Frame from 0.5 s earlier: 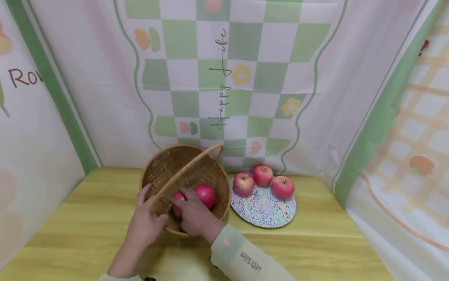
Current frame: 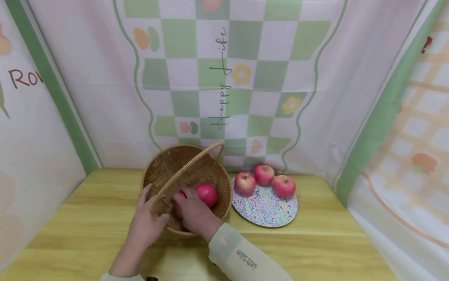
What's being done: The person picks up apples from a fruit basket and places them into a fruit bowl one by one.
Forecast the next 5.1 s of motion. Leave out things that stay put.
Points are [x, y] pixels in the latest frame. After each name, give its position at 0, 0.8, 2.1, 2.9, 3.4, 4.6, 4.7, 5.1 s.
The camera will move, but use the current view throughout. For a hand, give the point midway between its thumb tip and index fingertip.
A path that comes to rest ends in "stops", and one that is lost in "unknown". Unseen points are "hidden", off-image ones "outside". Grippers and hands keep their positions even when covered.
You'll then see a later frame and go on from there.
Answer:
pale red-yellow apple: [182, 202] [178, 207] [221, 195] [281, 191] [292, 204] [285, 204] stops
left hand: [175, 205] [171, 214] [176, 209] [172, 205] stops
right hand: [186, 206] [181, 210] [229, 195] [290, 189] [302, 200] [295, 200] stops

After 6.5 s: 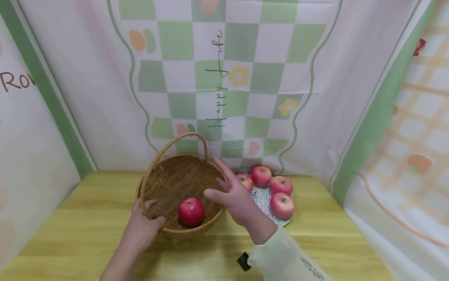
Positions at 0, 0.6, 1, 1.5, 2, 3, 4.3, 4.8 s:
wicker basket with handle: [183, 194] [190, 194] [194, 195] stops
deep red apple: [191, 212] [191, 212] [191, 212] [194, 214] [193, 215] [197, 213] [200, 203] [200, 202]
left hand: [171, 209] [176, 210] [183, 211] stops
right hand: [221, 174] [199, 192] [199, 201] [196, 210] [195, 216] [202, 210] [207, 193] [208, 195]

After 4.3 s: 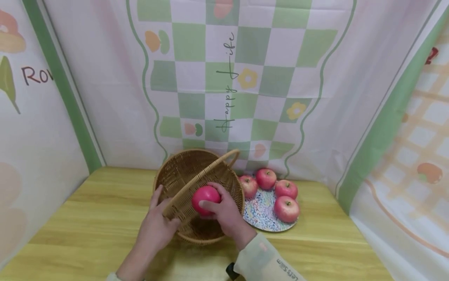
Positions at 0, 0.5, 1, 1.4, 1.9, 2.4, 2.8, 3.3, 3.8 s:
wicker basket with handle: [199, 195] [199, 195] [197, 194] [194, 193] [191, 192] [190, 192] [189, 191] [182, 189] [167, 185]
deep red apple: [206, 201] [206, 200] [205, 195] [207, 190] [235, 186] [264, 183] [261, 199] [256, 206] [254, 206]
left hand: [187, 209] [187, 208] [185, 208] [183, 208] [180, 208] [179, 208] [177, 207] [162, 200] [151, 200]
right hand: [213, 192] [213, 194] [214, 194] [217, 192] [246, 191] [274, 191] [271, 202] [265, 210] [266, 208]

